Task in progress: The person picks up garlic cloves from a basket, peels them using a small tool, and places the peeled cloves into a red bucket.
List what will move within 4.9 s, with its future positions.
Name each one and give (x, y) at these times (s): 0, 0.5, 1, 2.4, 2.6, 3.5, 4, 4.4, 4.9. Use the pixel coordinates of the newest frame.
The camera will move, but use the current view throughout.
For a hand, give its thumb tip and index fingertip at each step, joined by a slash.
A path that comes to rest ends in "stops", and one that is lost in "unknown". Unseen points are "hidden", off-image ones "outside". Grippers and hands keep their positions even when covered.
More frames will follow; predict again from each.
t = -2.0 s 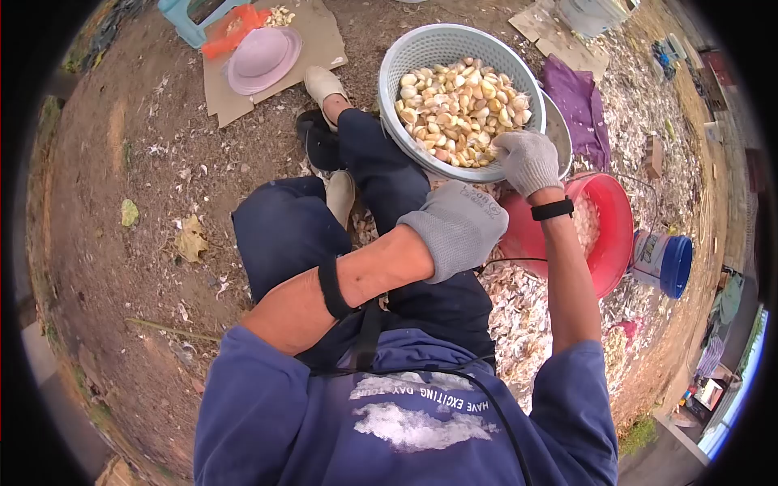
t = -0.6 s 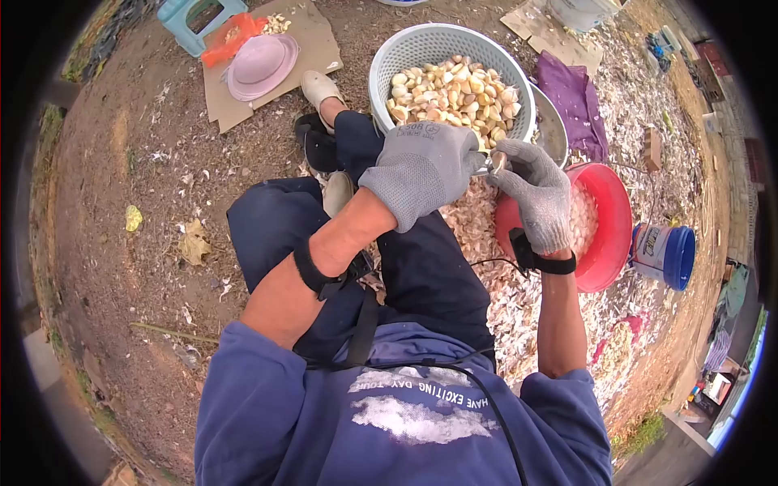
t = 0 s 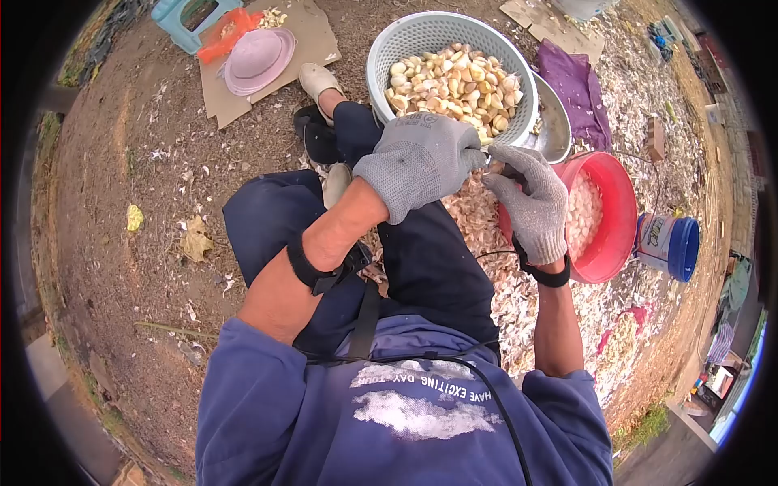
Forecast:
small peeling knife: (485, 166) (485, 175) (486, 181) hidden hidden (498, 178) (492, 188) (492, 184) (487, 189)
garlic clove: (496, 166) (497, 173) (498, 182) (505, 182) (504, 184) (513, 188) (511, 191) (510, 190) (524, 186)
left hand: (480, 160)/(468, 153) (483, 173)/(467, 162) (478, 177)/(470, 169) (460, 151)/(452, 146) (460, 152)/(453, 146) (484, 165)/(480, 160) (484, 191)/(476, 180) stops
right hand: (489, 184)/(496, 149) (491, 187)/(501, 148) (493, 195)/(498, 163) (514, 193)/(507, 170) (515, 191)/(509, 172) (529, 190)/(518, 172) (523, 195)/(514, 174) (519, 194)/(511, 177) (531, 192)/(527, 176)

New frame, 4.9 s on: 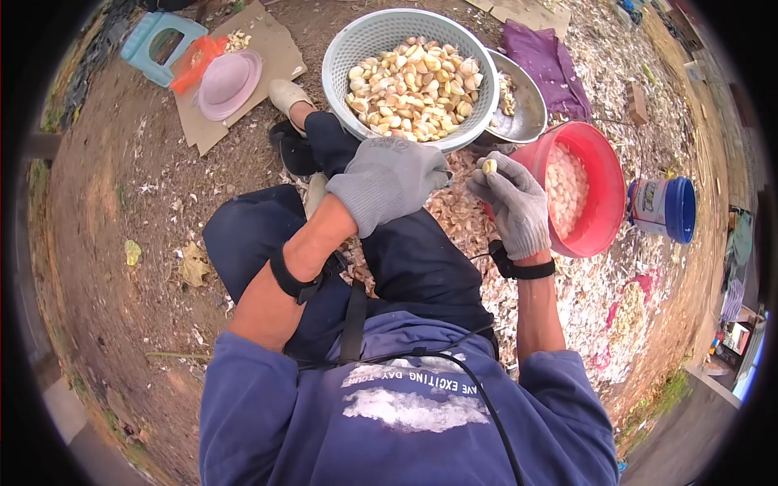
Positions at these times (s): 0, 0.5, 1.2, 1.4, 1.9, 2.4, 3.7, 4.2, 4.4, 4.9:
small peeling knife: (449, 175) (449, 177) hidden hidden hidden hidden hidden hidden (434, 152) hidden
garlic clove: hidden hidden hidden hidden hidden hidden (445, 145) (440, 156) (445, 157) (443, 161)
left hand: (442, 180)/(433, 171) (443, 181)/(434, 171) (429, 173)/(419, 165) (409, 150)/(396, 149) (383, 120)/(365, 123) (379, 124)/(363, 129) (411, 158)/(411, 142) (404, 155)/(408, 145) (408, 162)/(411, 151) (410, 169)/(416, 156)
right hand: (497, 171)/(492, 156) (504, 166)/(498, 155) (519, 88)/(516, 79) (462, 102)/(457, 91) (433, 88)/(422, 75) (434, 89)/(423, 80) (463, 136)/(446, 138) (452, 147)/(437, 152) (463, 147)/(444, 151) (454, 145)/(437, 150)

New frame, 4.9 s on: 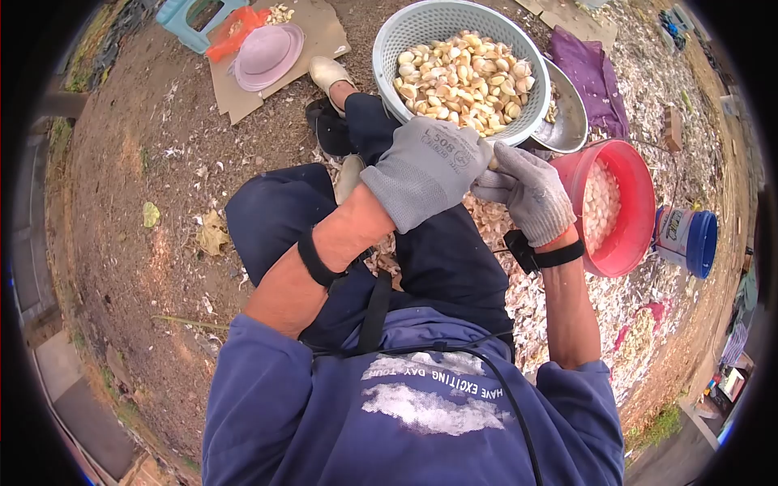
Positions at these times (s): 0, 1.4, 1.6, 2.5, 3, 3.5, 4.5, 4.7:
garlic clove: (494, 162) (508, 168) (508, 170) (502, 173) (494, 182) (495, 181) hidden hidden
left hand: (460, 165)/(469, 152) (484, 168)/(480, 159) (483, 166)/(481, 160) (478, 168)/(468, 160) (473, 172)/(469, 164) (480, 179)/(473, 171) (460, 160)/(446, 154) (461, 166)/(446, 160)
right hand: (507, 147)/(488, 149) (524, 167)/(499, 157) (526, 169)/(501, 157) (503, 182)/(504, 166) (493, 196)/(492, 169) (490, 194)/(496, 164) (616, 206)/(627, 192) (560, 143)/(560, 126)

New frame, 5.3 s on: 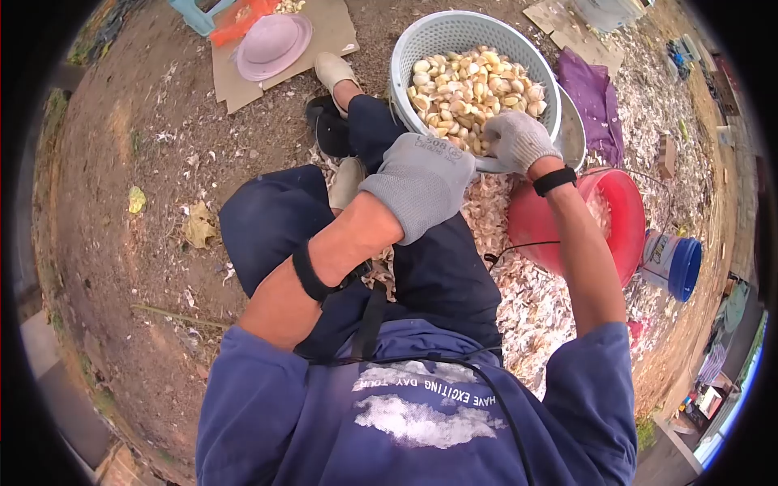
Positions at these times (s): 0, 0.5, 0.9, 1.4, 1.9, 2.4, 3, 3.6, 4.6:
garlic clove: hidden hidden hidden (507, 121) (507, 131) (501, 135) (492, 141) (523, 123) (531, 206)
left hand: (459, 177)/(450, 171) (452, 165)/(435, 159) (448, 164)/(438, 159) (462, 156)/(445, 150) (469, 148)/(453, 144) (469, 139)/(454, 136) (464, 140)/(451, 138) (472, 128)/(466, 123) (507, 195)/(508, 190)
right hand: (495, 141)/(489, 138) (494, 142)/(492, 141) (489, 144)/(483, 141) (519, 123)/(506, 114) (518, 132)/(504, 120) (516, 131)/(502, 124) (506, 138)/(495, 130) (536, 127)/(524, 114) (550, 201)/(538, 178)

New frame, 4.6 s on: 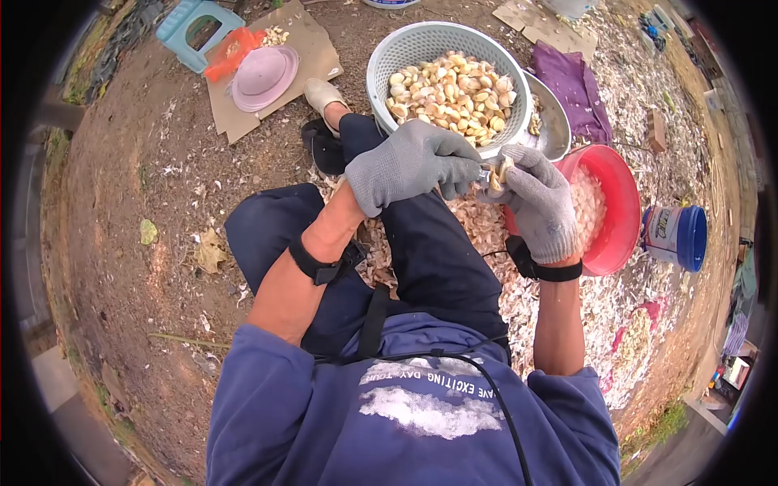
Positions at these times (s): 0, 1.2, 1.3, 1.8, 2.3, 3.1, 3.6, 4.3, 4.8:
small peeling knife: (484, 170) (484, 179) (483, 181) (480, 192) (480, 190) (481, 186) (482, 189) (477, 191) (472, 197)
garlic clove: (498, 177) (493, 184) (491, 184) (487, 193) (484, 196) (491, 186) (494, 192) (489, 197) (481, 201)
left hand: (473, 170)/(477, 168) (467, 186)/(474, 172) (464, 187)/(473, 174) (463, 192)/(469, 183) (461, 172)/(462, 163) (471, 188)/(467, 177) (471, 189)/(470, 179) (469, 188)/(464, 179) (468, 193)/(462, 184)
right hand: (514, 169)/(501, 152) (507, 178)/(491, 168) (504, 179)/(488, 170) (498, 186)/(484, 180) (492, 196)/(482, 183) (501, 189)/(491, 177) (506, 193)/(489, 179) (486, 205)/(488, 185) (475, 213)/(481, 183)

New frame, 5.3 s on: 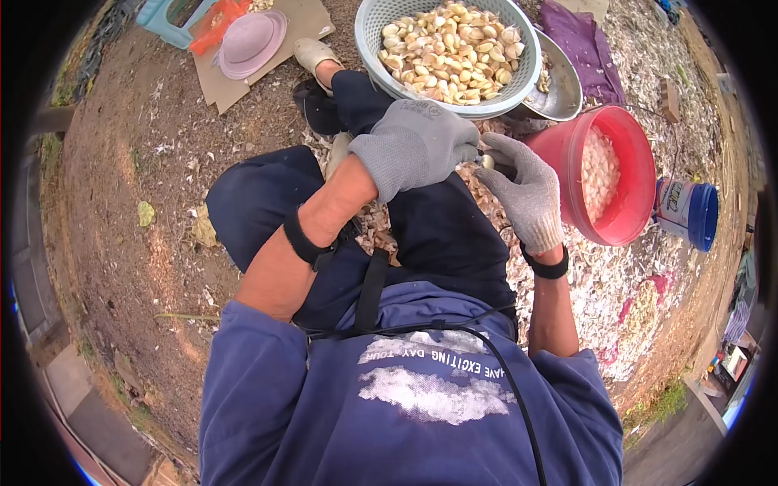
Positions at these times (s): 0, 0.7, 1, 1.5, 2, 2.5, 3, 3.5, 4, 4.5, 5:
small peeling knife: (478, 157) (471, 147) (472, 146) (477, 156) hidden hidden hidden hidden hidden (463, 103) (470, 113)
garlic clove: (487, 162) (490, 160) (509, 149) (598, 158) hidden hidden hidden hidden hidden hidden hidden
garlic clove: hidden hidden hidden hidden hidden hidden hidden (466, 69) (470, 84) (471, 98) (479, 113)
left hand: (470, 153)/(466, 143) (462, 142)/(460, 134) (461, 141)/(459, 133) (464, 153)/(458, 144) (457, 159)/(444, 156) (447, 157)/(441, 152) (453, 140)/(450, 136) (448, 104)/(432, 105) (451, 91)/(439, 90) (451, 98)/(440, 96) (452, 108)/(450, 111)
right hand: (481, 172)/(488, 138) (487, 169)/(488, 143) (512, 152)/(510, 138) (603, 163)/(604, 150) (533, 96)/(523, 78) (473, 95)/(468, 95) (470, 100)/(465, 97) (475, 72)/(464, 61) (480, 91)/(470, 75) (480, 106)/(470, 86) (484, 122)/(476, 105)

